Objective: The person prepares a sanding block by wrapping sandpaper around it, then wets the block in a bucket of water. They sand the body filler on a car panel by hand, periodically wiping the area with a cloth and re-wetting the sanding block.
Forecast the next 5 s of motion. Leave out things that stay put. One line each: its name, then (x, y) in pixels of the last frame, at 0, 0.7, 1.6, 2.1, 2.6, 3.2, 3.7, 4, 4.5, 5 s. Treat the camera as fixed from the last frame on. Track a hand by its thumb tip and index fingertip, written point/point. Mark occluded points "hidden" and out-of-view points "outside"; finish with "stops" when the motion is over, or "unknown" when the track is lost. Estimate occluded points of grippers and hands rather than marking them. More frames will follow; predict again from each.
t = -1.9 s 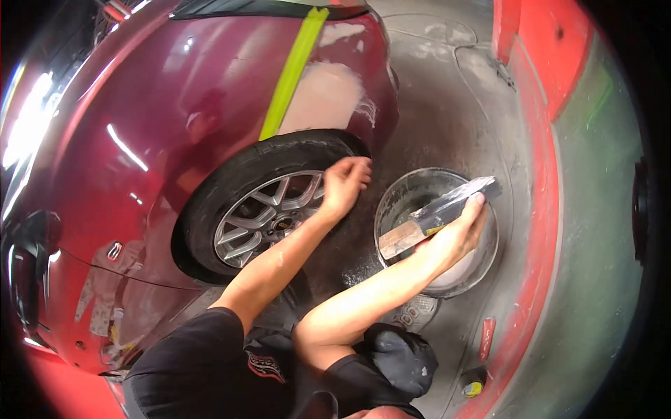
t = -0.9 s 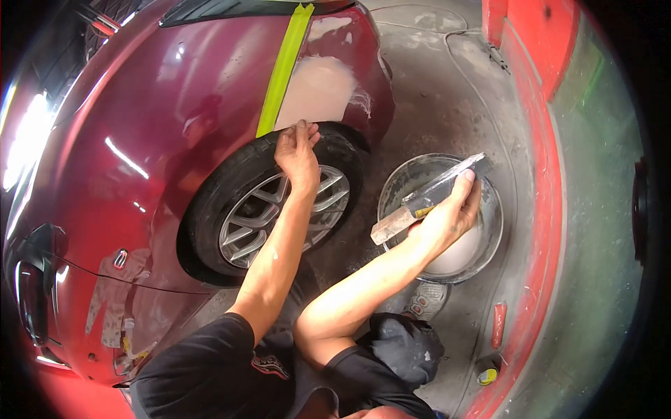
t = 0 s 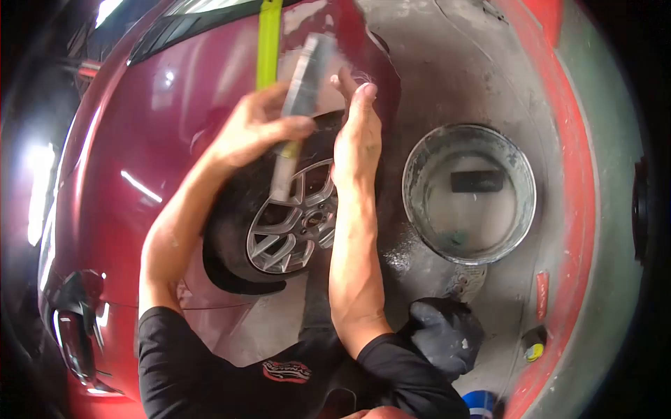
wooden sanding block with sandpaper: (300, 113) (217, 78) (221, 84) (219, 85) (222, 82) (223, 86) (218, 86) (195, 82) stops
left hand: (308, 122)/(310, 96) (198, 82)/(224, 58) (198, 86)/(225, 62) (205, 93)/(224, 65) (206, 92)/(233, 70) (211, 91)/(237, 70) (204, 87)/(236, 71) (177, 62)/(220, 52) (167, 60)/(209, 42) (166, 60)/(208, 38)
right hand: (351, 87)/(355, 75) (268, 169)/(271, 134) (305, 115)/(295, 128) (303, 112)/(295, 131) (306, 115)/(296, 134) (302, 113)/(291, 132) (304, 115)/(294, 134) (307, 116)/(300, 134) stops

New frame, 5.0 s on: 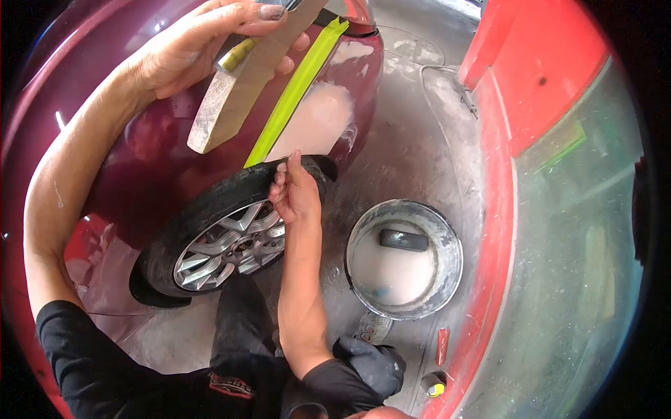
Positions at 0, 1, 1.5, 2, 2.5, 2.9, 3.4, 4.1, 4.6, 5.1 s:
wooden sanding block with sandpaper: (254, 65) (246, 81) (246, 80) (246, 80) (255, 65) (261, 59) (263, 58) (259, 62) (343, 163) (452, 279)
left hand: (259, 8)/(295, 18) (279, 26)/(303, 33) (271, 22)/(305, 30) (266, 23)/(299, 30) (260, 15)/(289, 28) (262, 23)/(290, 26) (264, 24)/(287, 26) (262, 32)/(283, 29) (351, 206)/(345, 127) (404, 249)/(403, 245)
right hand: (298, 149)/(283, 167) (298, 147)/(280, 165) (298, 147)/(280, 165) (297, 148)/(280, 165) (296, 146)/(280, 166) (301, 152)/(282, 172) (296, 147)/(278, 169) (295, 146)/(276, 167) (372, 201)/(369, 171) (476, 275)/(476, 270)

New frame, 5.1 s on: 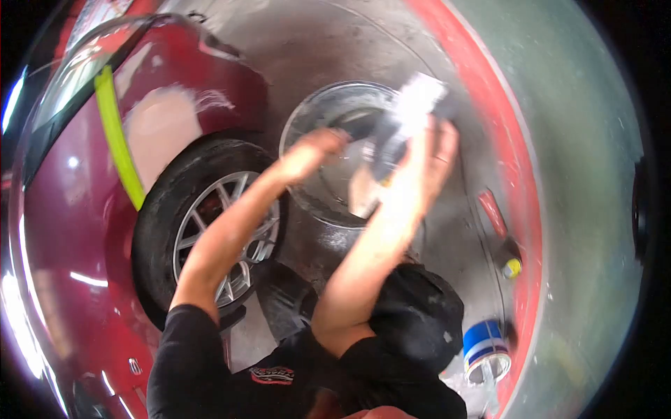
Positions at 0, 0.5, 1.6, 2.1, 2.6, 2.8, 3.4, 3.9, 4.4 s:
wooden sanding block with sandpaper: (396, 145) (379, 150) (171, 143) (167, 138) (156, 171) (160, 134) (172, 123) (182, 135) (183, 152)
blue-green cloth: hidden hidden (59, 112) (90, 128) (94, 126) stops
left hand: (340, 146)/(348, 140) (392, 193)/(384, 185) (66, 108)/(54, 95) (84, 145)/(80, 114) stops
right hand: (424, 118)/(428, 111) (434, 117)/(401, 96) (157, 153)/(180, 121) (150, 155)/(170, 121) (144, 179)/(158, 142) (145, 158)/(161, 122) (158, 141)/(174, 105) (168, 151)/(186, 117) (175, 159)/(189, 125)

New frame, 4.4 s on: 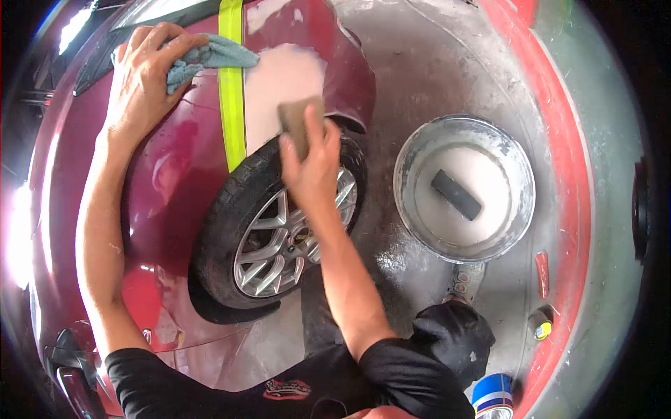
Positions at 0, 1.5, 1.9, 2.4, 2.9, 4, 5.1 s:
wooden sanding block with sandpaper: (302, 128) (273, 116) (295, 97) (290, 111) (272, 137) (304, 116) (341, 103)
left hand: (178, 72)/(200, 37) (179, 75)/(195, 45) (187, 71)/(197, 45) (186, 75)/(198, 43) (190, 74)/(219, 39) (201, 71)/(212, 47) (218, 83)/(209, 47)
right hand: (290, 132)/(317, 102) (254, 128)/(278, 95) (275, 111)/(302, 80) (261, 136)/(291, 101) (259, 147)/(285, 107) (289, 130)/(319, 97) (327, 91)/(353, 76)

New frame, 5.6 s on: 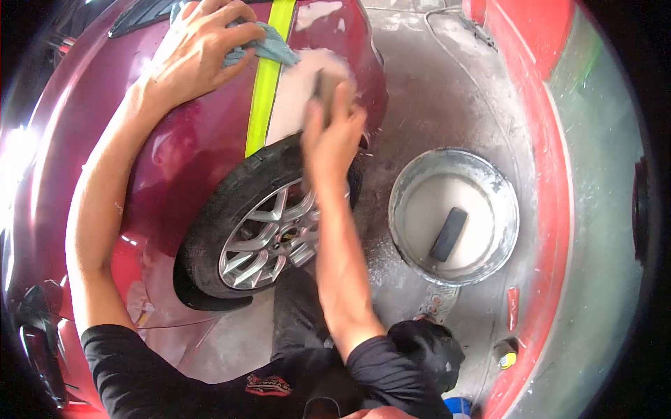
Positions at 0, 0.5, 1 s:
wooden sanding block with sandpaper: (331, 103) (297, 129) (340, 99)
right hand: (306, 114)/(337, 90) (279, 133)/(312, 100) (319, 100)/(348, 79)

